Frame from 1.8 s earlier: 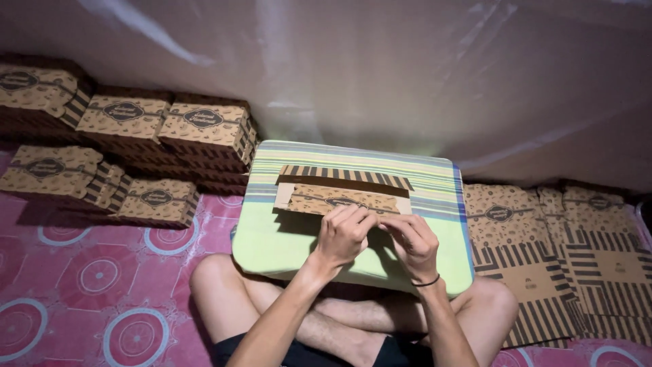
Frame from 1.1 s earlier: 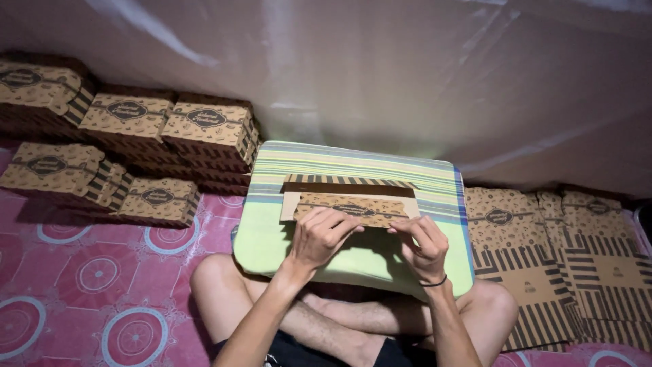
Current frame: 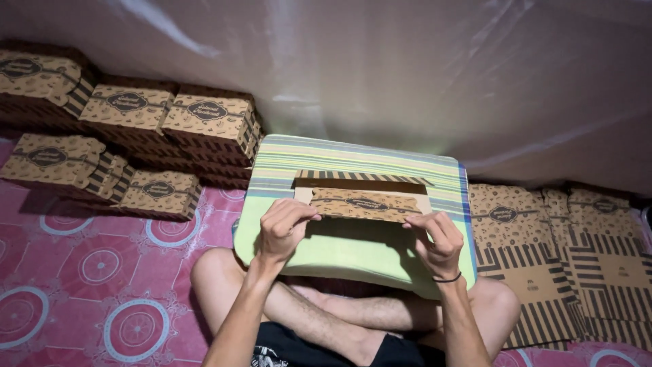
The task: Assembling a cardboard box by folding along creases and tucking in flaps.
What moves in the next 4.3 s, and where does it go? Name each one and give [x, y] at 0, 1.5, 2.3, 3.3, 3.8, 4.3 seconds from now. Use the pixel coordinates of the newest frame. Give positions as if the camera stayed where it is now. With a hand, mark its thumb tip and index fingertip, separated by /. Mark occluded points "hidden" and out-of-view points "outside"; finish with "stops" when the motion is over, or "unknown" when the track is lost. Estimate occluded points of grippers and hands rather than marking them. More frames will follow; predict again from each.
printed brown cardboard box blank: [362, 198] [356, 197] [360, 197] [356, 207] [372, 208] [366, 202]
left hand: [317, 211]/[319, 215] [374, 219]/[380, 228] [333, 214]/[335, 216] [328, 222]/[303, 196] [359, 222]/[337, 192] [299, 212]/[303, 218]
right hand: [408, 219]/[408, 221] [397, 227]/[388, 228] [407, 224]/[400, 223] [361, 265]/[362, 247] [426, 225]/[426, 202] [430, 230]/[425, 213]

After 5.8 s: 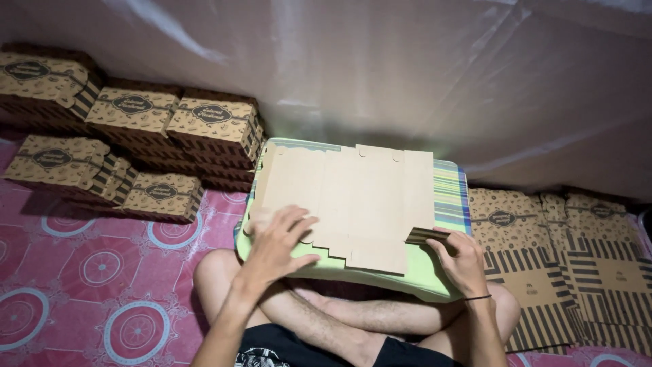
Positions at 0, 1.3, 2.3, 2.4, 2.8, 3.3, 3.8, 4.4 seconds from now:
printed brown cardboard box blank: [348, 204] [346, 191] stops
left hand: [319, 258]/[319, 221] [366, 212]/[358, 211] [341, 237]/[335, 221] [340, 242]/[335, 223] [309, 242]/[317, 225] [310, 215]/[305, 205] [298, 220]/[294, 218] [297, 221]/[291, 217]
right hand: [429, 241]/[431, 242] [397, 245]/[389, 228] stops

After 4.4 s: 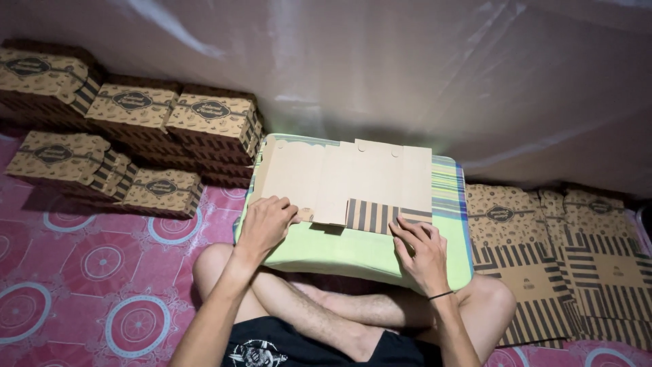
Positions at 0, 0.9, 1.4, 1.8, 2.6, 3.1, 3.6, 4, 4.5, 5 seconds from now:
printed brown cardboard box blank: [343, 187] [355, 186] [354, 186] [359, 190] [367, 187] [362, 190] [358, 191] [355, 192] [349, 190] [332, 190]
left hand: [299, 217]/[293, 214] [313, 212]/[315, 210] [310, 207]/[320, 207] [322, 207]/[327, 215] [284, 201]/[288, 207] [290, 210]/[300, 216] [302, 212]/[307, 218] [336, 215]/[338, 221] [329, 215]/[339, 214] [329, 211]/[339, 218]
right hand: [395, 239]/[390, 226] [361, 207]/[351, 213] [364, 211]/[355, 213] [365, 211]/[351, 214] [368, 209]/[357, 213] [363, 213]/[354, 220] [362, 215]/[353, 223] [361, 216]/[348, 221] [387, 219]/[376, 219] [387, 217]/[380, 215]

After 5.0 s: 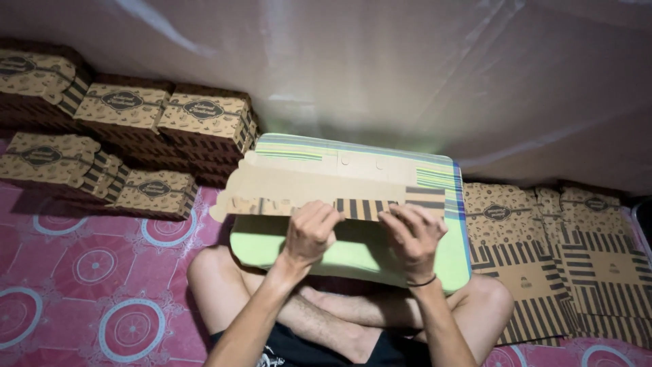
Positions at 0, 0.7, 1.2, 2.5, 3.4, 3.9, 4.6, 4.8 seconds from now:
printed brown cardboard box blank: [331, 190] [307, 190] [306, 189] [324, 197] [357, 197] [358, 196] [366, 195] [367, 195]
left hand: [327, 212]/[338, 218] [354, 218]/[357, 225] [367, 220]/[376, 228] [359, 218]/[365, 219] [330, 221]/[344, 221] [325, 213]/[331, 217] [265, 226]/[272, 218] [281, 210]/[281, 206]
right hand: [386, 217]/[379, 215] [389, 225]/[383, 223] [393, 229]/[394, 223] [403, 232]/[395, 223] [404, 231]/[394, 227] [408, 229]/[395, 229] [414, 221]/[404, 226] [415, 223]/[404, 229]

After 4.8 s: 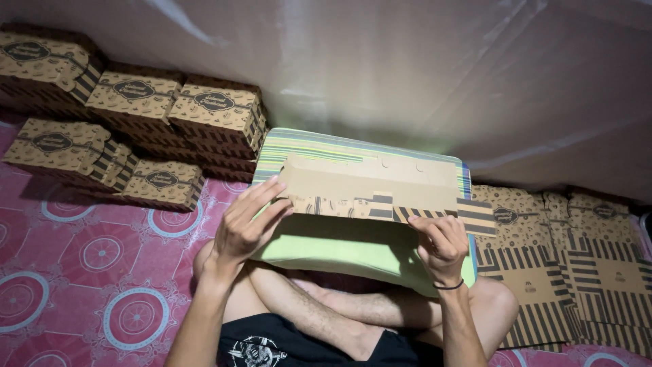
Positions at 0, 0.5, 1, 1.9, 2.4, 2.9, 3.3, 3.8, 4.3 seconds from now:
printed brown cardboard box blank: [375, 191] [374, 190] [373, 188] [369, 187] [367, 187] [365, 188] [365, 192] [361, 194] [355, 194]
left hand: [288, 204]/[288, 200] [274, 210]/[277, 208] [281, 206]/[278, 206] [285, 198]/[293, 207] [312, 198]/[314, 198] [307, 202]/[319, 199] [320, 204]/[327, 211] [339, 208]/[329, 215] [349, 209]/[355, 215]
right hand: [423, 220]/[411, 226] [424, 219]/[412, 225] [422, 215]/[412, 222] [419, 219]/[406, 221] [419, 218]/[405, 220] [415, 222]/[400, 223] [415, 226]/[397, 223] [412, 226]/[395, 223] [405, 225]/[390, 225]

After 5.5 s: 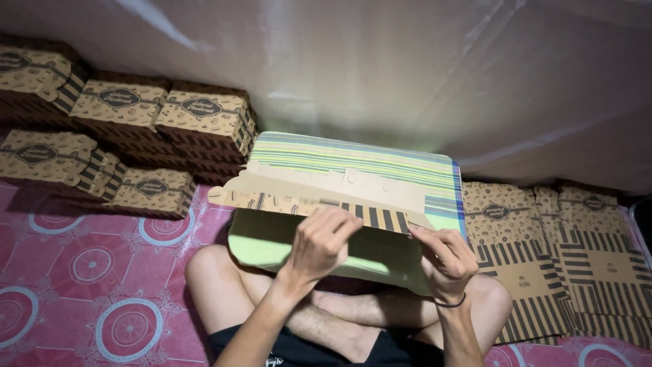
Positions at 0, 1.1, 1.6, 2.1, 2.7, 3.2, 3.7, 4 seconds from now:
printed brown cardboard box blank: [324, 199] [391, 216] [396, 214] [399, 207] [395, 209] [405, 211] stops
left hand: [346, 220]/[358, 224] [407, 251]/[416, 271] [310, 228]/[306, 220] [294, 223]/[285, 220] [322, 226]/[328, 212] [319, 225]/[327, 220] [304, 215]/[309, 223] [306, 214]/[303, 217]
right hand: [415, 240]/[413, 227] [452, 275]/[455, 261] [415, 250]/[440, 234] [417, 233]/[415, 216] [395, 234]/[381, 220] [359, 233]/[355, 224] [377, 222]/[355, 226] [376, 221]/[358, 228]

